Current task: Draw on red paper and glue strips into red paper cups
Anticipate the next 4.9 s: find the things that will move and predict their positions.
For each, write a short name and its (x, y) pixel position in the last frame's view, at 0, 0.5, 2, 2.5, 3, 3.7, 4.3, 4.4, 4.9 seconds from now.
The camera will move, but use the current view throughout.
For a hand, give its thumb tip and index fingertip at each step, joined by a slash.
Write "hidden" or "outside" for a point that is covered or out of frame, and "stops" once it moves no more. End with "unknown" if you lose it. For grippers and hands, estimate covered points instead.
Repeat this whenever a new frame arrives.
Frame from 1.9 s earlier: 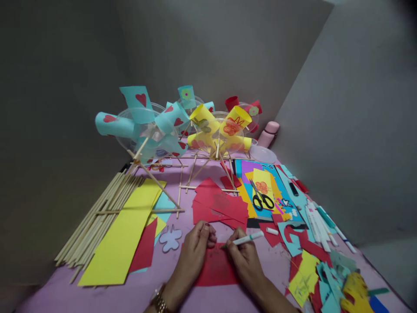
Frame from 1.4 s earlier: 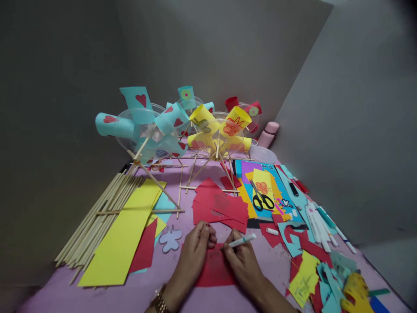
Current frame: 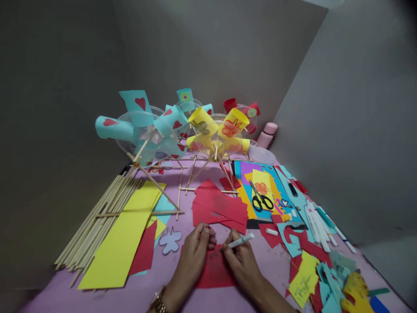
white marker with green tip: (238, 242) (255, 235) (282, 217) hidden hidden hidden hidden hidden hidden
white marker cap: hidden (214, 236) (256, 208) hidden hidden hidden hidden hidden hidden
stack of red paper strips: (218, 207) (218, 207) (218, 207) (218, 207) (218, 207) (211, 207) (223, 191) (223, 192) (214, 225)
left hand: (210, 227)/(215, 238) (220, 237)/(222, 236) unknown
right hand: (224, 244)/(228, 252) (238, 230)/(239, 240) (285, 207)/(274, 218) unknown

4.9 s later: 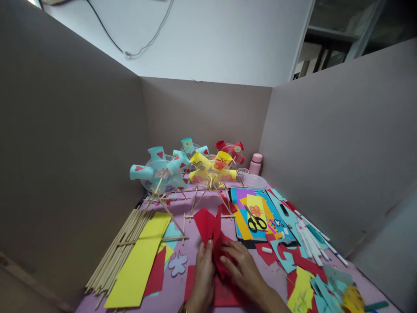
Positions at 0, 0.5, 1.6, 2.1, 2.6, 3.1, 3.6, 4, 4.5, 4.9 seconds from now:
stack of red paper strips: (214, 238) (220, 251) (207, 243) (223, 243) (230, 242) (225, 247) (223, 250) (222, 248) (223, 249) (229, 246)
left hand: (214, 240)/(215, 235) (215, 246)/(214, 237) (201, 240)/(185, 230) (207, 242)/(194, 229) (220, 247)/(219, 257) (214, 244)/(211, 247) (215, 245)/(211, 249) (211, 242)/(208, 248) (207, 240)/(208, 248) (216, 245)/(215, 248)

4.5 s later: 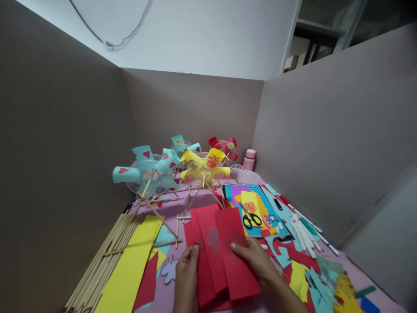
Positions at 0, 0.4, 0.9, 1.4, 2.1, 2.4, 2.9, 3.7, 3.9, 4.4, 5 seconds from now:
red paper strip with drawing: (233, 298) (233, 298) (233, 298) (233, 298) (233, 298) (233, 298) (233, 298) (233, 298) (233, 298) (212, 280) (218, 247)
stack of red paper strips: (218, 252) (224, 249) (223, 253) (220, 247) (223, 245) (221, 249) (221, 250) (220, 258) (210, 254) (163, 234) (202, 243)
left hand: (201, 245)/(203, 252) (211, 248)/(210, 251) (217, 255)/(216, 262) (206, 245)/(205, 255) (202, 245)/(200, 237) (199, 244)/(186, 228) (201, 247)/(187, 231) (213, 249)/(201, 236) (204, 245)/(190, 232) (171, 235)/(147, 229) (201, 245)/(186, 235)
right hand: (231, 245)/(225, 240) (232, 237)/(228, 233) (250, 248)/(242, 250) (257, 233)/(255, 236) (237, 237)/(235, 233) (239, 235)/(235, 231) (237, 234)/(234, 232) (226, 243)/(224, 238) (234, 236)/(232, 242) (229, 278)/(229, 270) (230, 239)/(229, 241)

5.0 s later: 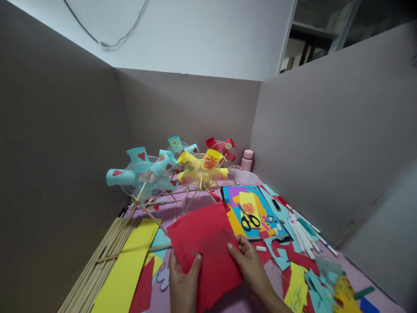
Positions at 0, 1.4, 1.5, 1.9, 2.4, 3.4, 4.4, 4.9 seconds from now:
red paper strip with drawing: (214, 254) (216, 247) (216, 247) (214, 249) (212, 253) (241, 229) hidden hidden
stack of red paper strips: (199, 248) (205, 250) (206, 251) (209, 254) (210, 255) (199, 254) (210, 249) (207, 250)
left hand: (198, 249)/(183, 239) (188, 249)/(183, 241) (185, 249)/(173, 239) (194, 248)/(193, 240) (200, 250)/(199, 237) (193, 249)/(187, 242) (202, 251)/(179, 236) (195, 251)/(174, 238)
right hand: (227, 243)/(227, 244) (224, 250)/(219, 242) (224, 250)/(219, 243) (220, 253)/(215, 245) (221, 254)/(214, 246) (241, 231)/(241, 226) (230, 243)/(227, 239) (225, 248)/(223, 243)

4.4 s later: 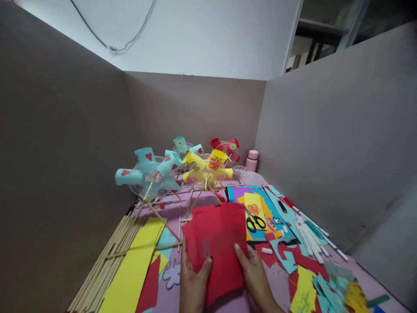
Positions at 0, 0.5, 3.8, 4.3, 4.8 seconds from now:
stack of red paper strips: (216, 249) (212, 249) hidden hidden (211, 271)

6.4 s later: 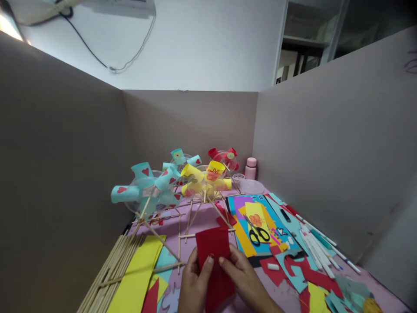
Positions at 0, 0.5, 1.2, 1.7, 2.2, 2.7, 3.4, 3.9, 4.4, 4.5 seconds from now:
stack of red paper strips: (215, 263) (204, 276) (201, 263) (213, 249) (200, 272) (219, 274) (211, 259) (207, 255) (217, 263) (227, 280)
left hand: (214, 256)/(211, 249) (191, 252)/(206, 238) unknown
right hand: (217, 258)/(211, 248) (212, 277)/(202, 275) (213, 272)/(201, 260) (213, 264)/(209, 252) (206, 286)/(198, 274) (223, 250)/(219, 238) (218, 276)/(209, 256) (217, 281)/(208, 258) (220, 268)/(214, 261) (231, 270)/(223, 271)

